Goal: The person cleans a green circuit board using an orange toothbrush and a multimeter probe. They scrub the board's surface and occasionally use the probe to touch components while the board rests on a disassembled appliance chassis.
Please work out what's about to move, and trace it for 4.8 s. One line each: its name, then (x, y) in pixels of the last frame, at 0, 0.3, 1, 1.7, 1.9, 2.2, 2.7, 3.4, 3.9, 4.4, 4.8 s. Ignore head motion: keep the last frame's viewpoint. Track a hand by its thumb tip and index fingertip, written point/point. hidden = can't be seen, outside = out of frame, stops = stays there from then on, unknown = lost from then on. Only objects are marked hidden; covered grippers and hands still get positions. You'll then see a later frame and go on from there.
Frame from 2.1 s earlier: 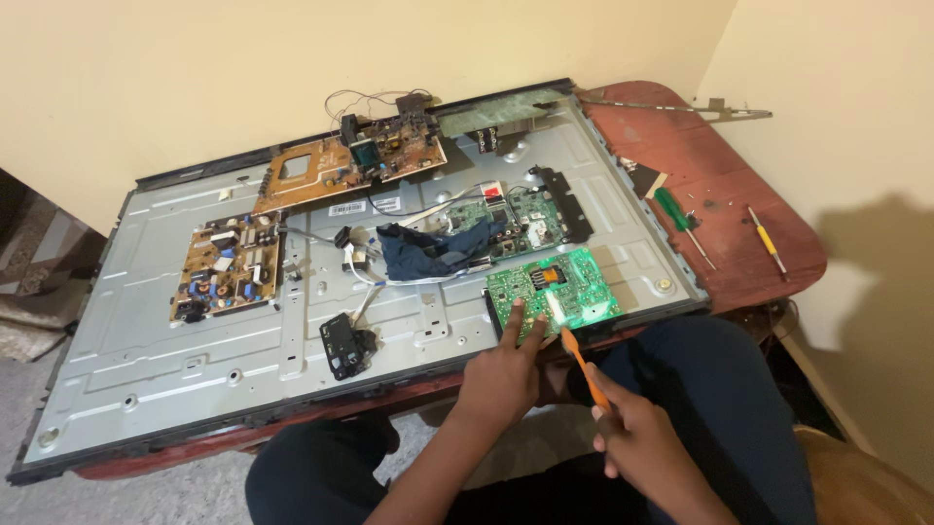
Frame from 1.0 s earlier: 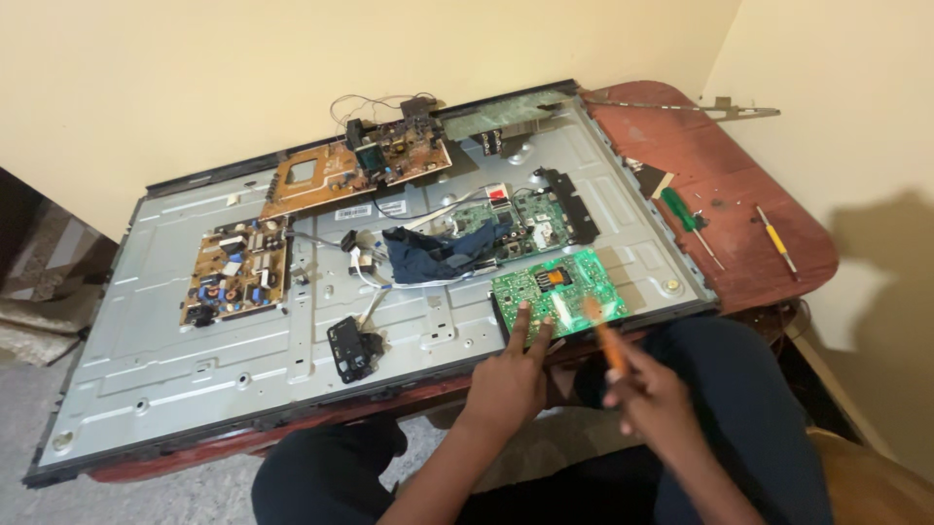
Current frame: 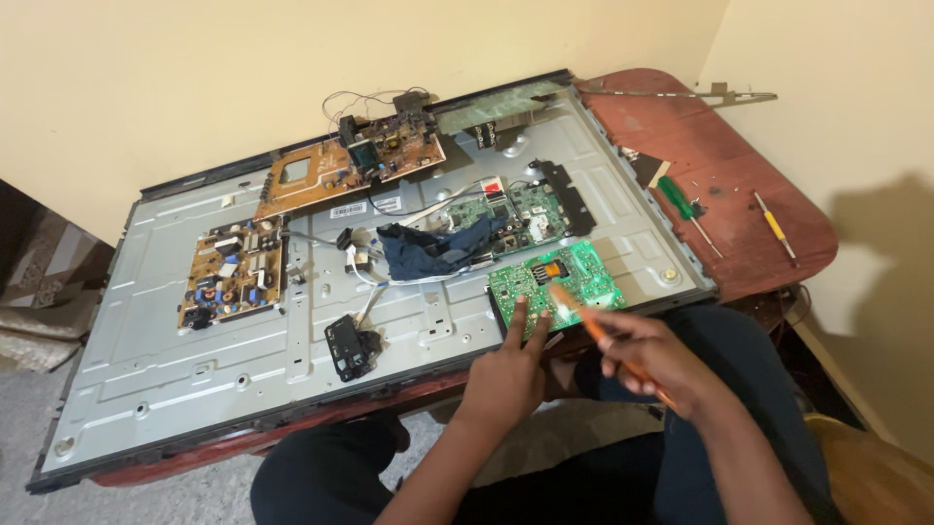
orange toothbrush: (606, 341) (611, 345) (630, 350) (614, 346) (681, 319) (693, 318) (590, 369) (642, 327) (640, 299) (632, 316) (643, 340)
red and black probe tool with flat metal tips: hidden hidden hidden hidden (593, 349) (599, 328) (566, 376) (635, 343) hidden hidden hidden
left hand: (532, 370)/(543, 313) (531, 369)/(544, 313) (520, 332)/(521, 311) (564, 363)/(577, 386) (506, 312)/(563, 357) (528, 336)/(552, 327) (545, 359)/(552, 350) (548, 357)/(488, 266) (562, 353)/(516, 266) stops
right hand: (603, 342)/(589, 311) (609, 343)/(597, 313) (626, 355)/(624, 317) (593, 363)/(585, 362) (646, 330)/(637, 326) (660, 322)/(651, 323) (585, 365)/(579, 394) (630, 343)/(627, 336) (646, 315)/(632, 296) (651, 335)/(620, 308) (643, 372)/(621, 319)

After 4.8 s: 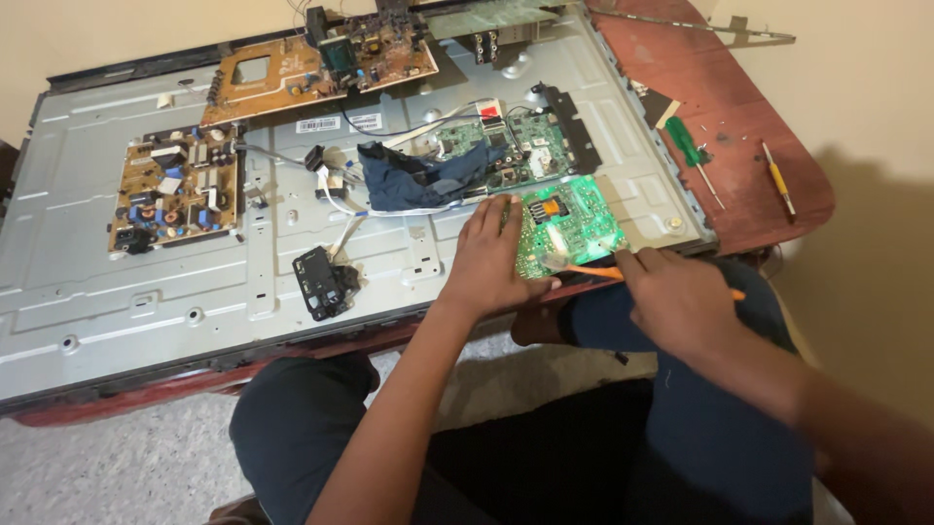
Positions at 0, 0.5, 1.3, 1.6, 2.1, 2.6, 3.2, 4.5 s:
orange toothbrush: (642, 279) (639, 227) (646, 276) (668, 259) (647, 260) (639, 258) (622, 279) (647, 179)
red and black probe tool with flat metal tips: hidden hidden hidden (668, 247) (629, 272) (623, 262) hidden (618, 187)
left hand: (555, 284)/(513, 197) (550, 289)/(521, 201) (552, 285)/(520, 201) (555, 282)/(518, 197) (548, 286)/(527, 199) (543, 287)/(531, 202) (537, 292)/(534, 208) (567, 273)/(563, 239)
right hand: (638, 310)/(623, 257) (648, 249)/(623, 232) (654, 284)/(634, 256) (657, 260)/(658, 215) (620, 264)/(609, 252) (620, 265)/(607, 250) (619, 305)/(605, 282) (605, 186)/(612, 176)

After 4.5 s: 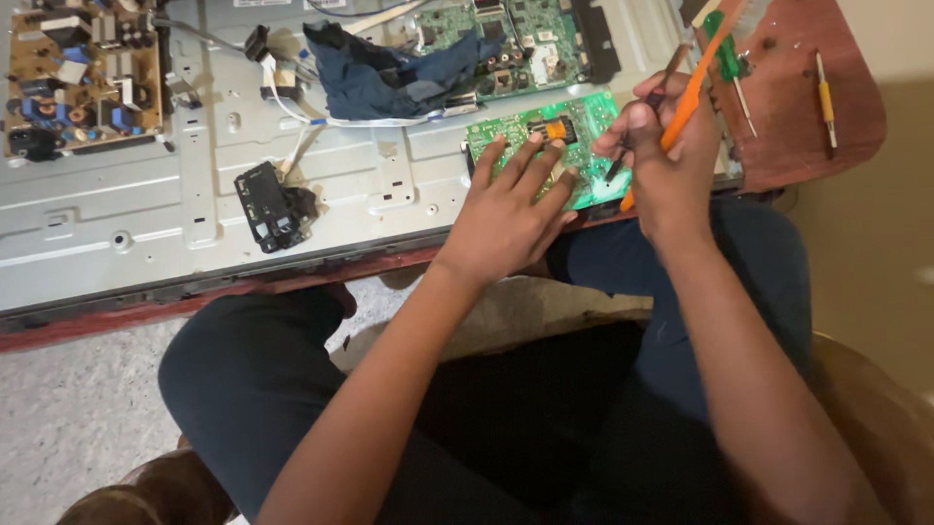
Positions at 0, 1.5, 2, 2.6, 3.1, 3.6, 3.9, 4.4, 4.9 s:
orange toothbrush: (689, 99) (722, 148) (732, 155) (727, 162) (713, 167) (729, 165) (735, 166) (742, 166) (754, 141)
red and black probe tool with flat metal tips: (648, 108) (694, 151) (695, 159) (699, 156) (687, 161) (705, 159) (712, 158) (720, 156) (744, 151)
left hand: (570, 216)/(569, 174) (566, 217)/(565, 171) (565, 216)/(568, 175) (566, 216)/(570, 176) (569, 218)/(573, 175) (600, 186)/(577, 132) (603, 171)/(584, 125) (595, 172)/(592, 126) (572, 178)/(566, 167)
right hand: (632, 107)/(642, 93) (663, 156)/(704, 124) (671, 157)/(713, 139) (670, 161)/(706, 134) (664, 163)/(708, 137) (683, 152)/(697, 146) (690, 157)/(714, 143) (700, 151)/(727, 142) (722, 118)/(725, 118)

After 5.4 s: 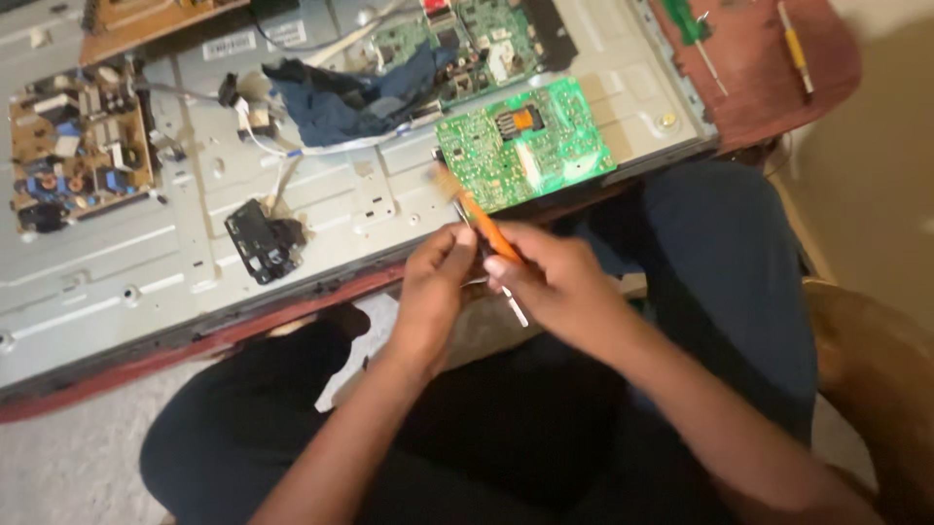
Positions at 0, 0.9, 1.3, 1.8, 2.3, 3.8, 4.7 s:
orange toothbrush: (499, 242) (629, 208) (555, 228) (545, 249) (589, 224) (562, 225) (630, 223)
red and black probe tool with flat metal tips: (490, 265) hidden hidden hidden hidden (536, 238) (605, 239)
left hand: (467, 231)/(492, 236) (485, 169)/(447, 154) (481, 168)/(442, 148) (484, 166)/(443, 147) (482, 171)/(443, 149) (520, 223)/(516, 213) (515, 221)/(534, 176)
right hand: (491, 275)/(483, 232) (631, 227)/(629, 185) (563, 255)/(549, 217) (560, 271)/(549, 226) (589, 261)/(587, 214) (546, 247)/(537, 250) (596, 234)/(594, 215)

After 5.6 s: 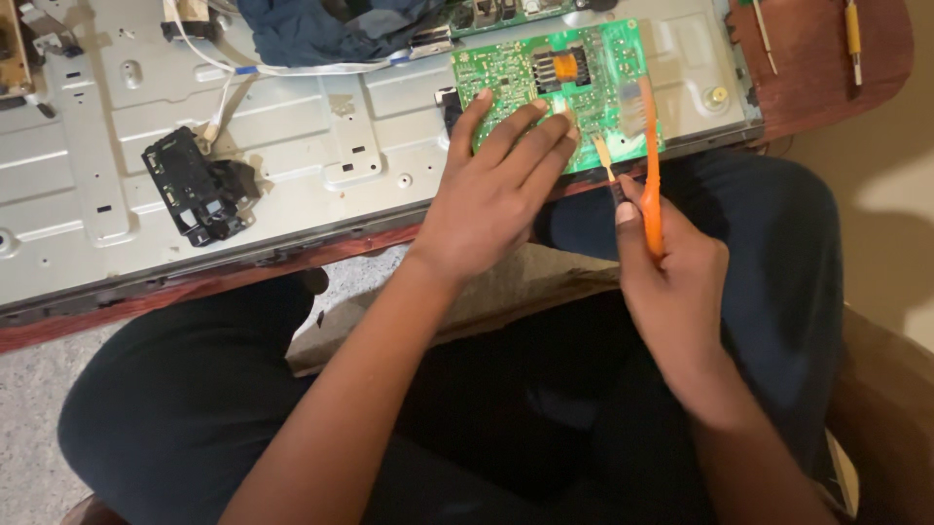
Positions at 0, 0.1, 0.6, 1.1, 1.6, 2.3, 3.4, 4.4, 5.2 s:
orange toothbrush: (652, 207) (652, 211) (650, 219) (622, 218) (608, 194) (760, 10) (727, 35) (686, 65) (621, 40)
red and black probe tool with flat metal tips: (628, 216) (627, 217) (629, 219) (624, 206) (666, 142) (736, 38) (714, 63) (669, 80) (601, 60)
left hand: (533, 180)/(571, 130) (538, 178)/(571, 129) (540, 174)/(571, 128) (537, 179)/(560, 147) (535, 174)/(563, 135) (550, 176)/(563, 139) (547, 181)/(499, 57) (542, 189)/(501, 59) (537, 183)/(504, 48)
right hand: (623, 209)/(625, 178) (626, 212)/(627, 182) (625, 215)/(628, 186) (608, 224)/(620, 204) (592, 206)/(611, 227) (719, 25)/(693, 36) (659, 81)/(683, 77) (626, 88)/(649, 110) (573, 70)/(596, 80)

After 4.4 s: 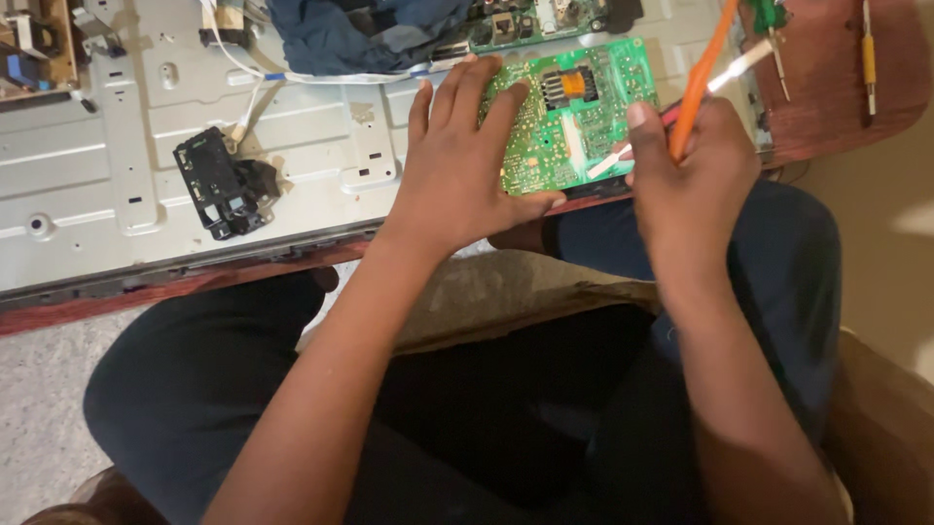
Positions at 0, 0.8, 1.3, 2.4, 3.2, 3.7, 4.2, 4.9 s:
orange toothbrush: (692, 99) (627, 76) (637, 113) (706, 102) (793, 88) (575, 148) (620, 154) (613, 227)
red and black probe tool with flat metal tips: (676, 112) (609, 92) (614, 129) (655, 131) (697, 128) (482, 155) (488, 165) hidden
left hand: (551, 209)/(516, 87) (546, 204)/(519, 78) (551, 194)/(529, 69) (592, 201)/(599, 203) (559, 143)/(545, 200) (442, 65)/(494, 89) (546, 166)/(512, 91) (544, 171)/(513, 97)
right hand: (634, 118)/(656, 139) (581, 101)/(604, 110) (594, 138)/(612, 132) (677, 121)/(641, 96) (704, 118)/(695, 104) (585, 179)/(585, 118) (629, 187)/(616, 138) (622, 306)/(616, 229)

